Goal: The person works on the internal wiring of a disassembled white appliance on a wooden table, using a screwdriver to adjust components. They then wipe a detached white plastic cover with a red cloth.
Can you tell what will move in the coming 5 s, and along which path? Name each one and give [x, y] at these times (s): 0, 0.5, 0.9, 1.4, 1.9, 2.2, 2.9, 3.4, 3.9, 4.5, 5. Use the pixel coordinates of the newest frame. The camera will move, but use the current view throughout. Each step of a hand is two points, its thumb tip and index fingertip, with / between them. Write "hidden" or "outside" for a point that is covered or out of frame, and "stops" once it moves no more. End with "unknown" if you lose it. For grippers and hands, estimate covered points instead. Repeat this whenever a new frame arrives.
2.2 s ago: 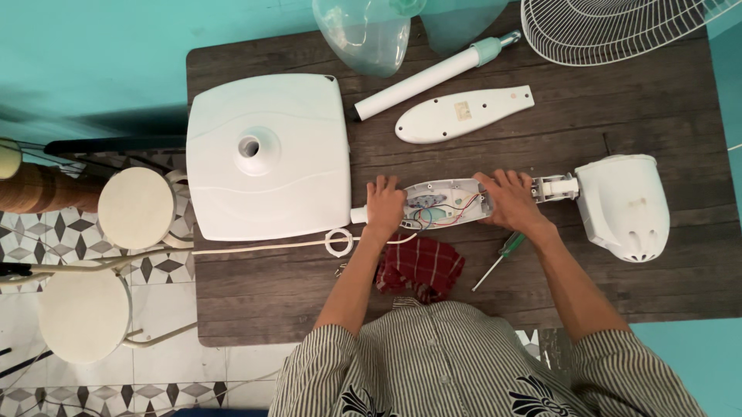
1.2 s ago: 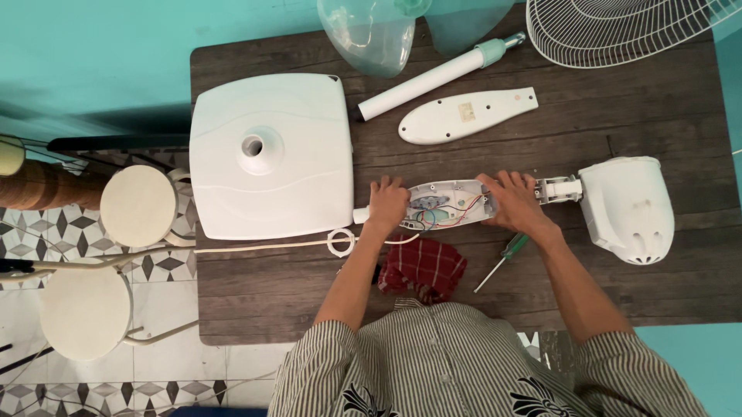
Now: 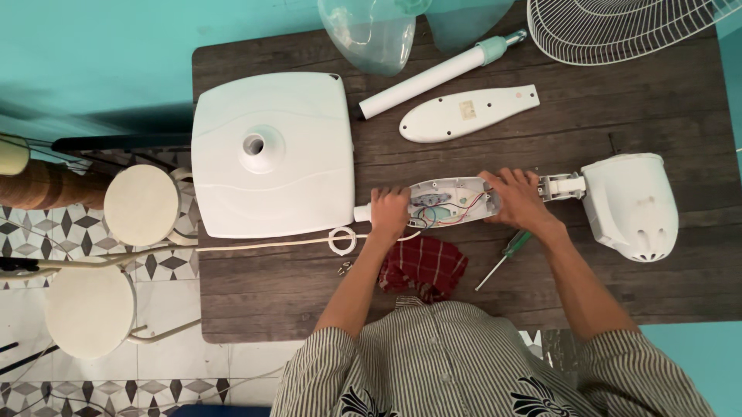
green-handled screwdriver: [504, 257] [504, 257] [504, 257] [504, 257] [519, 242] [493, 253] [403, 204] [388, 201] [397, 199] stops
left hand: [401, 206]/[406, 197] [422, 230]/[399, 185] [434, 227]/[413, 198] [506, 261]/[498, 247] [505, 254]/[506, 238] [492, 267]/[482, 251] [415, 212]/[413, 193] [396, 204]/[394, 188] [405, 203]/[403, 188] stops

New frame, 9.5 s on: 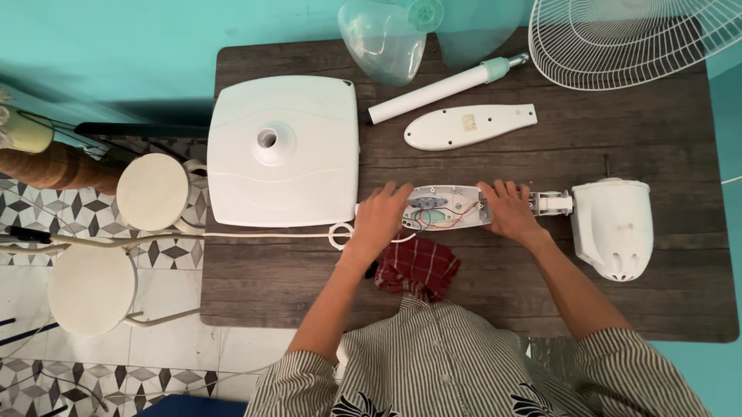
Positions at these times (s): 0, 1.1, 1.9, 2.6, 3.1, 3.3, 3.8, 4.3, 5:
left hand: [405, 204]/[408, 188] [391, 210]/[399, 190] [396, 208]/[404, 195] [420, 202]/[402, 194] [400, 206]/[413, 194] [398, 214]/[414, 193] [411, 199]/[396, 192] [398, 205]/[414, 189] [417, 198]/[398, 188]

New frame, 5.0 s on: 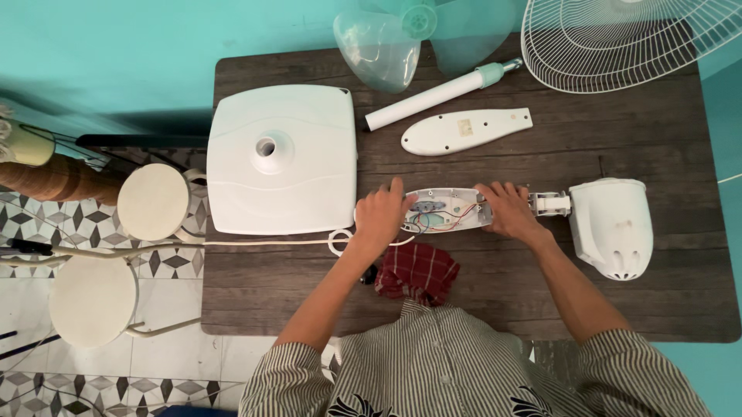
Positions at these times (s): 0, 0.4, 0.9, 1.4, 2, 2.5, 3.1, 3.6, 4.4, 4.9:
left hand: [414, 200]/[395, 190] [397, 210]/[407, 189] [415, 204]/[395, 187] [395, 211]/[408, 190] [413, 203]/[401, 190] [397, 211]/[415, 193] [416, 198]/[394, 182] [398, 205]/[407, 191] [408, 198]/[393, 196] [394, 207]/[402, 193]

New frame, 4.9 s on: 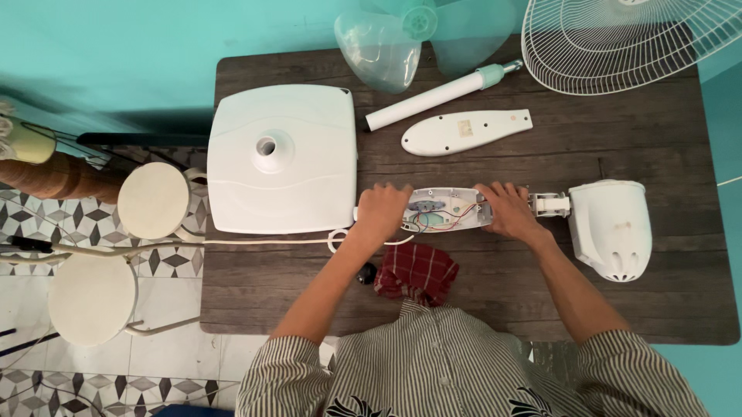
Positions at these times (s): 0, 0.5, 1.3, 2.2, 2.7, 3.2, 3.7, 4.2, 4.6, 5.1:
left hand: [394, 207]/[402, 193] [401, 197]/[391, 197] [392, 215]/[395, 210] [400, 212]/[401, 212] [399, 201]/[385, 199] [402, 205]/[403, 205] [408, 202]/[397, 203] [396, 201]/[391, 198] [402, 207]/[403, 205] [404, 202]/[392, 198]

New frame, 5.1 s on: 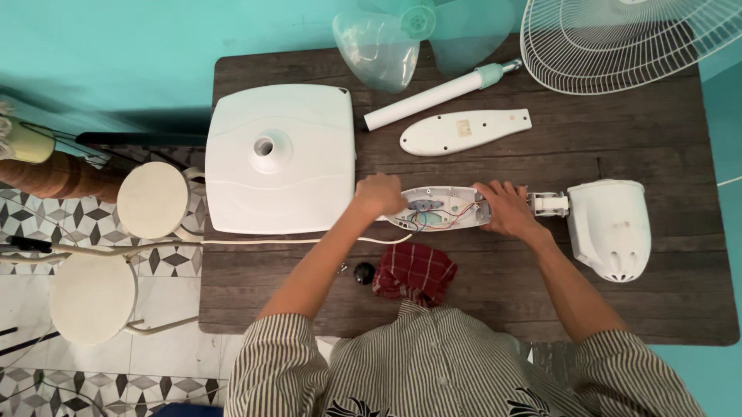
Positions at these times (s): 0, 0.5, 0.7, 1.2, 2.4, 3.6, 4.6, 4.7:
left hand: [401, 202]/[390, 197] [390, 205]/[385, 198] [388, 206]/[386, 200] [391, 214]/[391, 205] [389, 209]/[383, 202] [397, 203]/[389, 199] stops

